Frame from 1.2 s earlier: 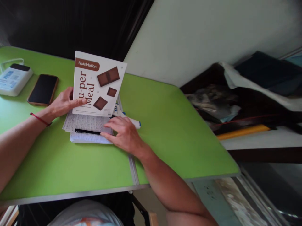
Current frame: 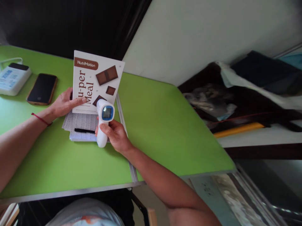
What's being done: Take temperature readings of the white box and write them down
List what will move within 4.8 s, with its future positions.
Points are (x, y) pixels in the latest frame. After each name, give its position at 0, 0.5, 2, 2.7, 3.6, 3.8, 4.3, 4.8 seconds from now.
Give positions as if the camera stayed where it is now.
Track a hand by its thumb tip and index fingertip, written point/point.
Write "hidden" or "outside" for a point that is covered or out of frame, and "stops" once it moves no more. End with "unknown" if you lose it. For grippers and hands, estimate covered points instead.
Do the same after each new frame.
white Super Meal box: (96, 82) (96, 82) (96, 81) (96, 81) (96, 81) (96, 81) (96, 81) (91, 75)
white and blue infrared thermometer: (104, 121) (104, 122) (105, 121) (105, 121) (110, 119) (108, 120) (107, 121) (122, 112)
left hand: (87, 100)/(85, 94) (87, 100)/(85, 94) (86, 100)/(85, 94) (87, 100)/(85, 93) (89, 99)/(85, 92) (89, 100)/(85, 92) (90, 101)/(87, 92) (84, 94)/(76, 80)
right hand: (99, 124)/(99, 128) (99, 125)/(99, 127) (101, 124)/(100, 128) (101, 124)/(100, 127) (106, 121)/(106, 124) (104, 122)/(104, 124) (103, 124)/(102, 125) (117, 118)/(120, 112)

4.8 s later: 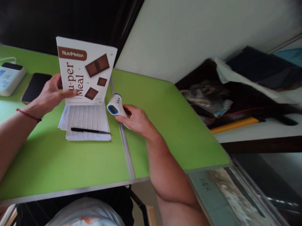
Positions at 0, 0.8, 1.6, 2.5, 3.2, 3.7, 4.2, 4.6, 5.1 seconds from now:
black pen: (91, 131) (91, 131) (128, 103) (128, 144) (125, 144) (126, 143) stops
left hand: (80, 93)/(72, 79) (76, 101)/(67, 90) (103, 186)/(102, 146) stops
right hand: (114, 117)/(117, 111) (112, 116)/(112, 114) (109, 118)/(113, 119) (105, 139)/(109, 143) (103, 140)/(108, 144) (104, 139)/(108, 143) (103, 140)/(109, 144) (104, 139)/(109, 143) (106, 139)/(110, 144)

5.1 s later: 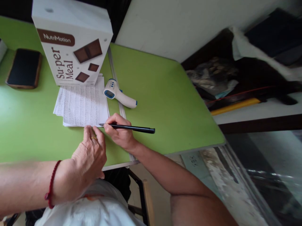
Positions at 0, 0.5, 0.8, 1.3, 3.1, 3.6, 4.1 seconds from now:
white Super Meal box: (73, 45) (73, 45) (73, 45) (73, 45) (76, 41) (83, 57) (83, 57)
white and blue infrared thermometer: (119, 95) (119, 95) (119, 95) (119, 95) (119, 95) (113, 92) (119, 88)
black pen: (128, 127) (127, 127) (130, 126) (127, 127) (82, 108) (79, 108) (79, 108)
left hand: (101, 170)/(100, 132) (101, 170)/(100, 133) (100, 170)/(99, 133) (101, 170)/(100, 132) (71, 66)/(67, 62) (75, 75)/(73, 72) (75, 75)/(73, 72)
right hand: (104, 124)/(109, 129) (105, 123)/(109, 128) (106, 123)/(110, 128) (104, 124)/(108, 128) (92, 112)/(90, 109) (110, 100)/(111, 95) (118, 96)/(121, 94)

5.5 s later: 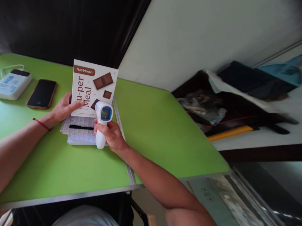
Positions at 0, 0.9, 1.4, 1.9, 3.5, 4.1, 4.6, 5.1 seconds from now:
white Super Meal box: (94, 89) (94, 88) (94, 88) (94, 89) (88, 82) (94, 85) stops
white and blue infrared thermometer: (102, 124) (102, 124) (102, 124) (101, 123) (114, 116) (120, 121) stops
black pen: (86, 127) (86, 127) (86, 127) (86, 127) (86, 127) (92, 125) (97, 128) (143, 124)
left hand: (85, 103)/(83, 96) (86, 102)/(84, 96) (86, 102)/(85, 97) (86, 103)/(85, 97) (82, 99)/(72, 86) (80, 121)/(67, 117) (91, 139)/(82, 132) (107, 181)/(105, 149)
right hand: (95, 124)/(94, 125) (95, 124)/(94, 126) (95, 124)/(94, 125) (94, 125)/(96, 127) (113, 124)/(115, 121) (103, 125)/(102, 123) (104, 128)/(103, 129) (111, 119)/(113, 120)

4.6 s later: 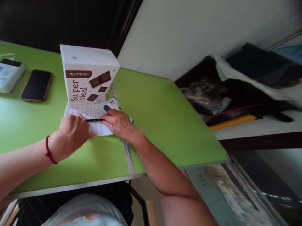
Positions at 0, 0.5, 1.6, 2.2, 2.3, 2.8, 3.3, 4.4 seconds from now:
black pen: (94, 120) (144, 113) (129, 139) (131, 139) (131, 139) (131, 139) stops
left hand: (89, 132)/(80, 125) (106, 171)/(104, 141) (100, 186)/(106, 144) (100, 184)/(105, 142) stops
right hand: (103, 120)/(101, 121) (109, 111)/(112, 112) (106, 136)/(109, 139) (108, 135)/(112, 139) (108, 135)/(112, 139) (108, 135)/(112, 140) (109, 135)/(113, 140) (110, 134)/(114, 139)

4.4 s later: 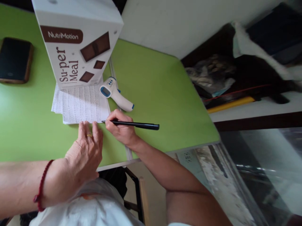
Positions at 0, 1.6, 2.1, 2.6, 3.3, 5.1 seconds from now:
white Super Meal box: (78, 44) (78, 44) (78, 44) (72, 42) (62, 38) (74, 48)
white and blue infrared thermometer: (116, 95) (116, 95) (116, 95) (116, 95) (110, 93) (92, 96)
black pen: (131, 124) (127, 122) (88, 106) (83, 109) (74, 102) (74, 102)
left hand: (94, 170)/(100, 130) (97, 176)/(99, 132) (89, 166)/(86, 137) unknown
right hand: (106, 121)/(110, 126) (118, 108)/(115, 106) (101, 117)/(93, 110) (101, 122)/(90, 119) (107, 108)/(111, 92) (84, 102)/(81, 104)

